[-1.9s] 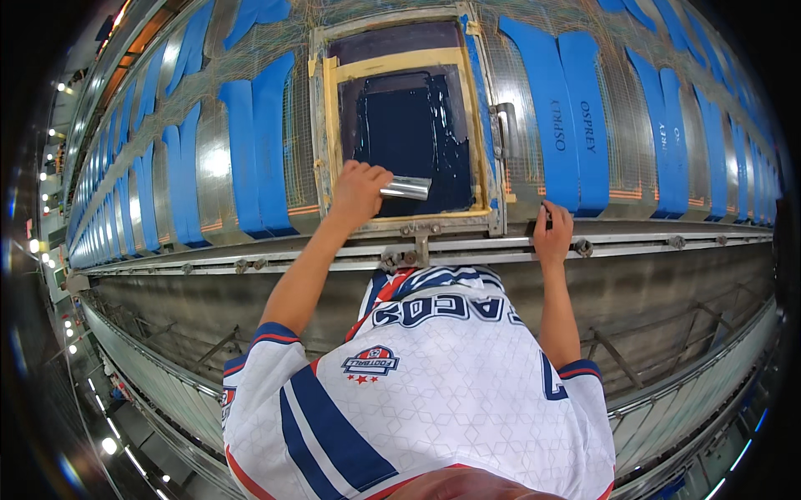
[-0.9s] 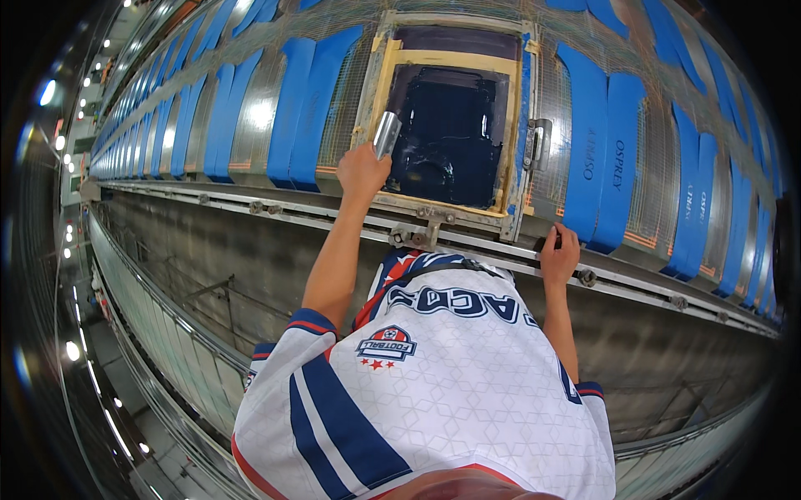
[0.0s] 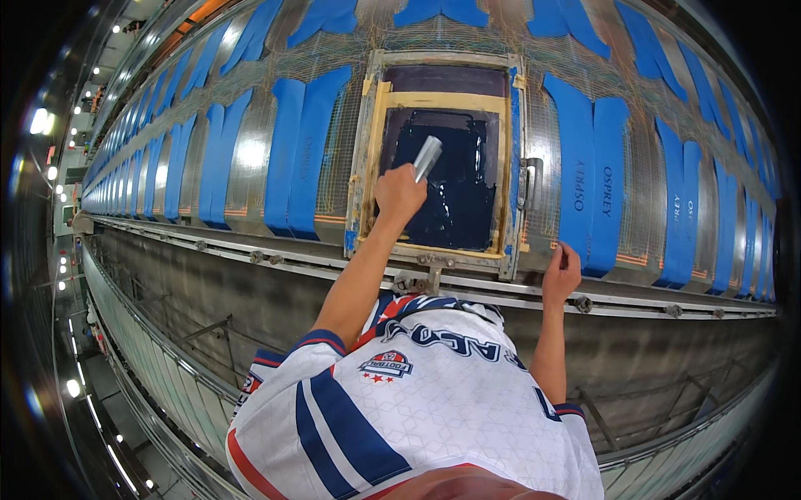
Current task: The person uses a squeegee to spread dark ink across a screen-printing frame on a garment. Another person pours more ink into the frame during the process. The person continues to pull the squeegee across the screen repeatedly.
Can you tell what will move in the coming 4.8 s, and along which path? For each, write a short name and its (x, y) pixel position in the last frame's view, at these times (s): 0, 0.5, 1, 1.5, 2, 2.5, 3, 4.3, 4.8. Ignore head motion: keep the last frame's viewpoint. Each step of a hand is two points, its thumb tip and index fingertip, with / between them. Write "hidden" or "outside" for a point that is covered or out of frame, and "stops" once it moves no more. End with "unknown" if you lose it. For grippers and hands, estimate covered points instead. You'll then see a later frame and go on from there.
metal-handled squeegee: (422, 165) (450, 116) (443, 218) (459, 121) (448, 211) (462, 136) (465, 143) (373, 220) (373, 244)
screen-printing frame: (441, 162) (441, 162) (441, 162) (441, 162) (441, 162) (441, 162) (441, 162) (381, 166) (388, 170)
left hand: (424, 182)/(408, 180) (437, 122)/(437, 115) (429, 224)/(432, 212) (448, 132)/(444, 123) (436, 212)/(436, 205) (450, 143)/(445, 136) (452, 151)/(449, 144) (366, 225)/(357, 221) (358, 246)/(359, 234)
right hand: (557, 248)/(559, 242) (459, 127)/(468, 120) (462, 223)/(461, 212) (470, 133)/(478, 124) (470, 217)/(468, 208) (474, 146)/(480, 137) (476, 152)/(481, 144) (494, 166)/(501, 168) (499, 174)/(504, 182)

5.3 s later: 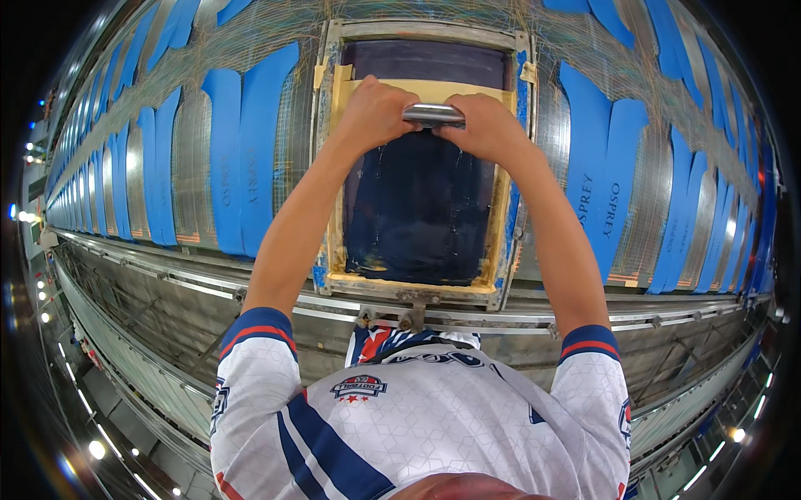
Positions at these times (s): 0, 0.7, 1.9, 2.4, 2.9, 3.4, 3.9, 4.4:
metal-handled squeegee: (432, 115) (438, 153) (453, 108) (438, 240) (402, 180) (372, 179) (363, 186) (376, 201)
left hand: (420, 126)/(410, 116) (422, 160)/(419, 153) (438, 118)/(430, 110) (425, 239)/(422, 235) (393, 190)/(381, 180) (358, 192)/(355, 174) (354, 200)/(345, 184) (370, 211)/(362, 196)
right hand: (441, 129)/(450, 115) (453, 165)/(458, 157) (465, 119)/(471, 112) (444, 255)/(450, 225) (585, 281)/(598, 272) (656, 288)/(662, 285) (693, 274)/(696, 271) (692, 280)/(696, 280)

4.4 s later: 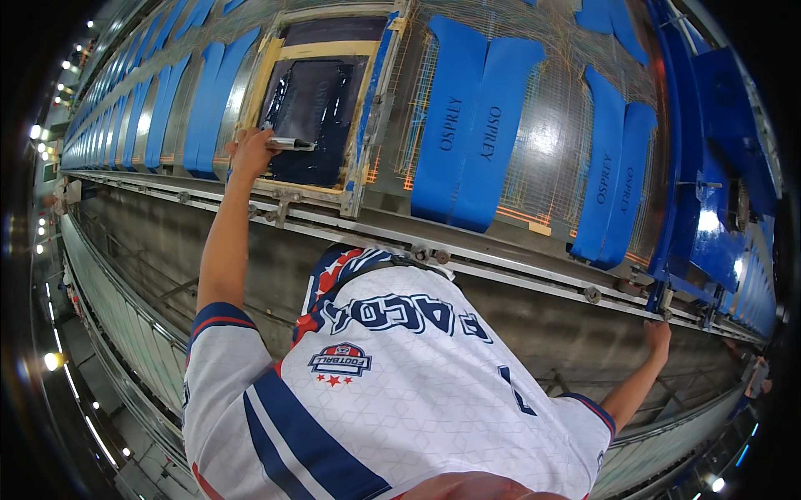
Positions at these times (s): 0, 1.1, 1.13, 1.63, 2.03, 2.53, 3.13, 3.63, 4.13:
metal-handled squeegee: (282, 144) (297, 149) (307, 146) (328, 132) (281, 133) (207, 142) (210, 161) (240, 64) (216, 139)
screen-printing frame: (318, 107) (318, 107) (318, 107) (322, 110) (276, 101) (220, 103) (248, 98) stops
left hand: (274, 150)/(271, 137) (290, 156)/(287, 148) (292, 154)/(289, 147) (317, 138)/(317, 131) (276, 144)/(270, 135) (202, 148)/(201, 140) (203, 160)/(203, 153) (234, 75)/(231, 68) (209, 140)/(209, 134)
right hand: (647, 324)/(653, 325) (586, 306)/(591, 315) (572, 282)/(576, 287) (431, 81)/(433, 91) (384, 68)/(387, 76) (295, 82)/(304, 85) (308, 98)/(325, 92) (320, 185)/(328, 177) (456, 249)/(474, 281)

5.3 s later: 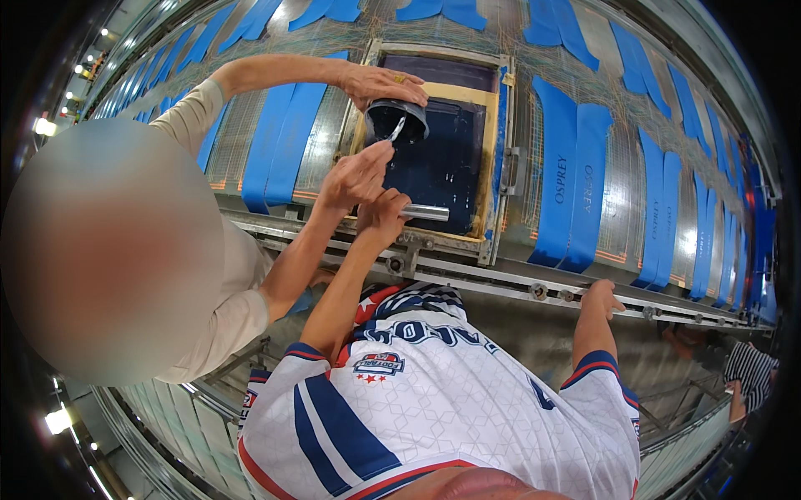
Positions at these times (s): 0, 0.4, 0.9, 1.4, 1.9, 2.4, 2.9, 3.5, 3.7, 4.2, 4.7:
metal-handled squeegee: (416, 211) (419, 211) (421, 209) (423, 209) (425, 208) (424, 208) (425, 209) (425, 212) (426, 209) (419, 206) (407, 196)
left hand: (403, 216)/(405, 207) (407, 214)/(408, 207) (408, 210)/(411, 205) (411, 210)/(414, 202) (415, 212)/(416, 201) (419, 212)/(416, 201) (419, 213)/(416, 205) (411, 220)/(415, 210) (413, 218)/(416, 207) (409, 213)/(408, 204) (405, 205)/(396, 201)

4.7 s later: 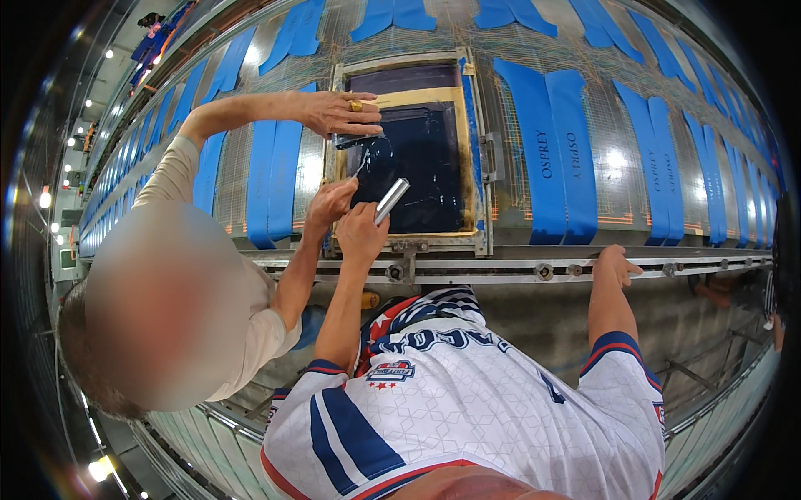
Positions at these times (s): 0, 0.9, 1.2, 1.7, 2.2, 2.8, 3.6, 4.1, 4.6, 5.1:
metal-handled squeegee: (386, 205) (379, 202) (374, 202) (370, 196) (364, 189) (360, 146) (408, 110) (417, 165) (414, 210) (406, 117)
left hand: (385, 214)/(376, 212) (377, 212)/(368, 212) (374, 213)/(365, 214) (373, 207)/(363, 208) (366, 201)/(356, 199) (364, 160)/(355, 160) (398, 121)/(395, 112) (405, 170)/(398, 165) (396, 216)/(393, 205) (395, 126)/(389, 119)
right hand: (622, 251)/(642, 276) (622, 253)/(641, 276) (623, 254)/(642, 277) (622, 252)/(641, 275) (623, 256)/(642, 279) (627, 256)/(644, 280) (416, 120)/(424, 108) (432, 172)/(434, 162) (432, 209)/(429, 200) (420, 123)/(426, 117)

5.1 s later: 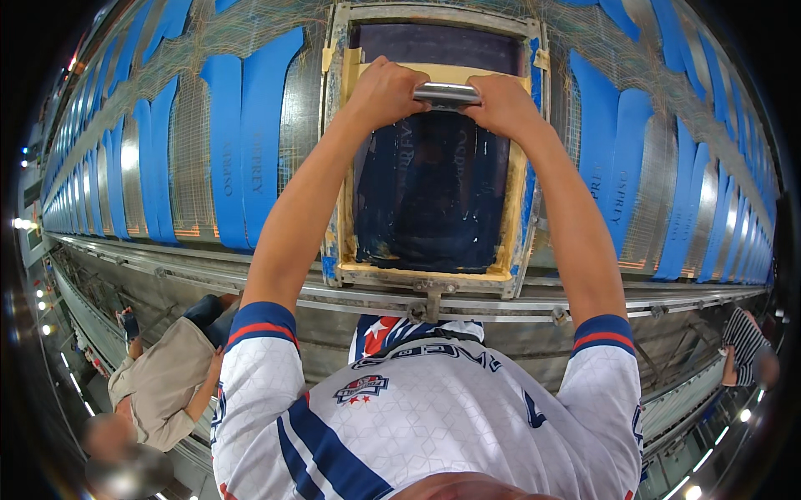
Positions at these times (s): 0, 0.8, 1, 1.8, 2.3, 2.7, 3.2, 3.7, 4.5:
metal-handled squeegee: (446, 95) (436, 224) (446, 135) (429, 209) (428, 232) (408, 220) (360, 231) (364, 232) (386, 123)
screen-printing frame: (432, 152) (432, 152) (432, 152) (432, 152) (427, 151) (408, 143) (380, 147) (382, 147) (374, 152)
left hand: (427, 105)/(419, 93) (413, 223)/(409, 216) (423, 147)/(416, 136) (406, 205)/(408, 200) (404, 236)/(412, 222) (387, 226)/(389, 214) (351, 240)/(346, 230) (353, 235)/(350, 224) (370, 134)/(361, 124)
right hand: (463, 108)/(472, 99) (457, 230)/(460, 217) (465, 151)/(472, 141) (451, 212)/(455, 201) (543, 147)/(545, 156) (535, 134)/(535, 139) (505, 127)/(503, 140) (503, 139)/(505, 146) (406, 137)/(409, 125)

